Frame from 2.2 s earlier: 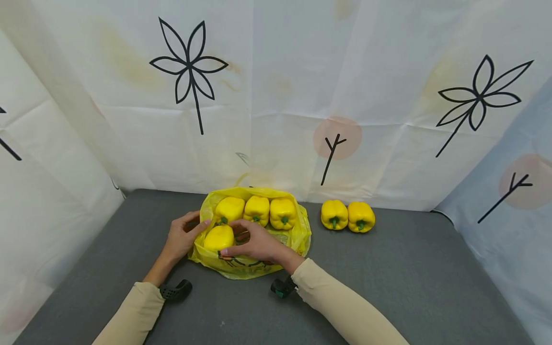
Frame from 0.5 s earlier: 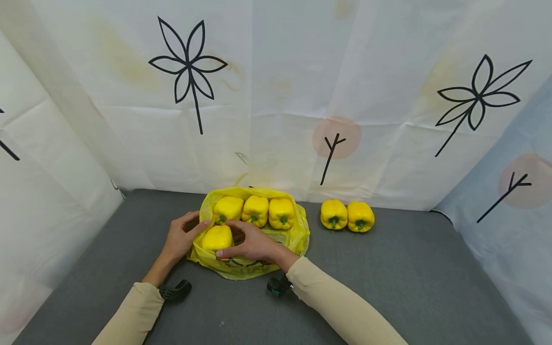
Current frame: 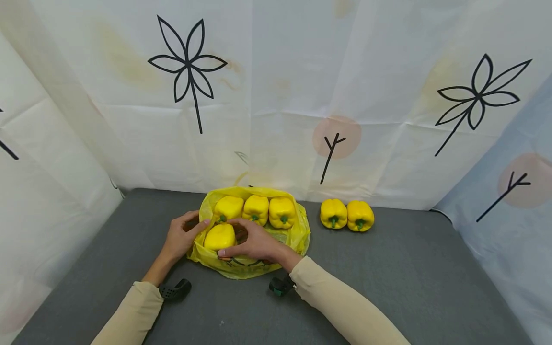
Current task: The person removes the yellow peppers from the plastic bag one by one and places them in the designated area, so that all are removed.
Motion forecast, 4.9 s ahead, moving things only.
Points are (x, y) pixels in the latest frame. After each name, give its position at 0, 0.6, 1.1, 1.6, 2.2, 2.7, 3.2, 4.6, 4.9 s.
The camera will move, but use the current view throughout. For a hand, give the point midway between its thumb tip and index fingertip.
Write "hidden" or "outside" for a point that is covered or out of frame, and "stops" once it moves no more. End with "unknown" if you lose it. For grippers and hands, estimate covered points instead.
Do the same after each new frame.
yellow bell pepper: (220, 238) (225, 235) (231, 229) (242, 220) (264, 217) (280, 215) (296, 213) (354, 204) (364, 203)
right hand: (221, 238) (228, 231) (234, 221) (245, 213) (268, 211) (284, 211) (301, 209) (359, 200) (371, 197)

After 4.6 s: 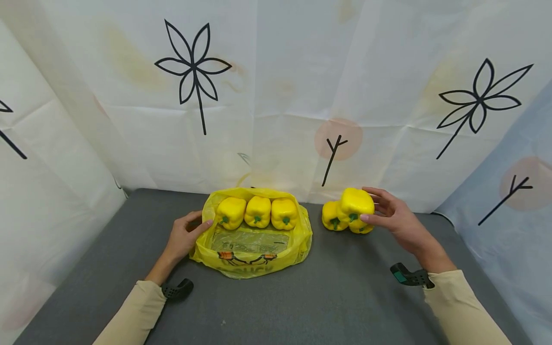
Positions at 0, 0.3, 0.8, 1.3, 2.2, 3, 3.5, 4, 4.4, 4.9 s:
yellow bell pepper: (355, 206) (366, 205) (380, 202) (390, 205) (395, 218) (388, 224) stops
right hand: (361, 202) (373, 199) (387, 197) (397, 199) (401, 212) (392, 218) stops

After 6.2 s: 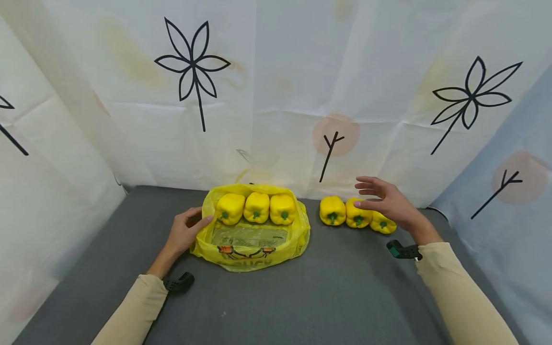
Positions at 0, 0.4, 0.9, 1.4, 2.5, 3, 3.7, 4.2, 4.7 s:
right hand: (356, 191) (340, 191) (318, 196) (297, 202) (287, 203) stops

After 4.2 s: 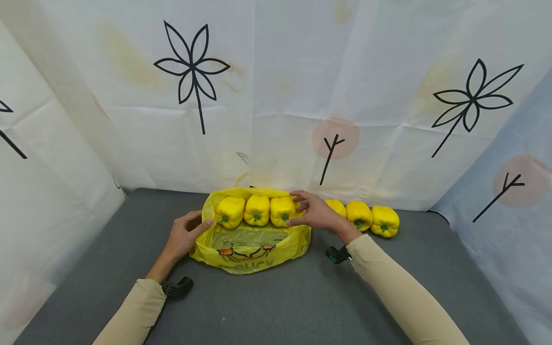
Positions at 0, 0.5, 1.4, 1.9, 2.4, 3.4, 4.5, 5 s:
yellow bell pepper: (283, 212) (283, 212) (282, 212) (282, 212) (282, 211) (287, 208) (295, 204) (300, 204)

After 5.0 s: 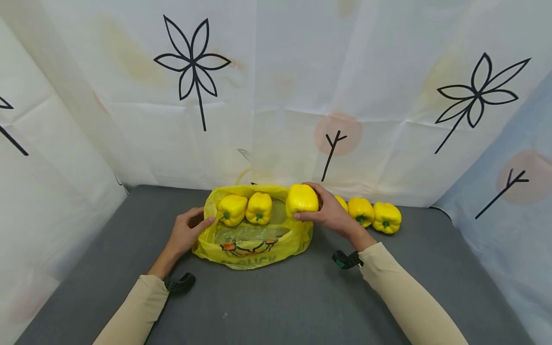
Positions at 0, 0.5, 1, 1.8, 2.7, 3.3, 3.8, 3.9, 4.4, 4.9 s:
yellow bell pepper: (302, 201) (311, 201) (321, 202) (339, 210) (340, 225) (340, 233) (339, 236) (339, 237) stops
right hand: (297, 200) (304, 199) (316, 199) (334, 205) (337, 220) (335, 229) (336, 231) (336, 232) (334, 235) (332, 235)

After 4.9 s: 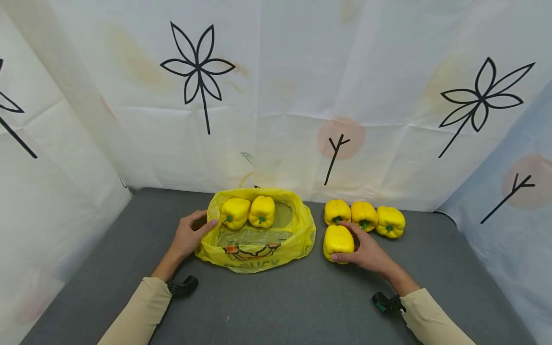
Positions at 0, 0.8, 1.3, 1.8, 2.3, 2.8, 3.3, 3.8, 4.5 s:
right hand: (335, 239) (336, 237) (337, 237) (340, 236) (345, 231) (345, 223) (333, 215) (321, 208) (301, 197)

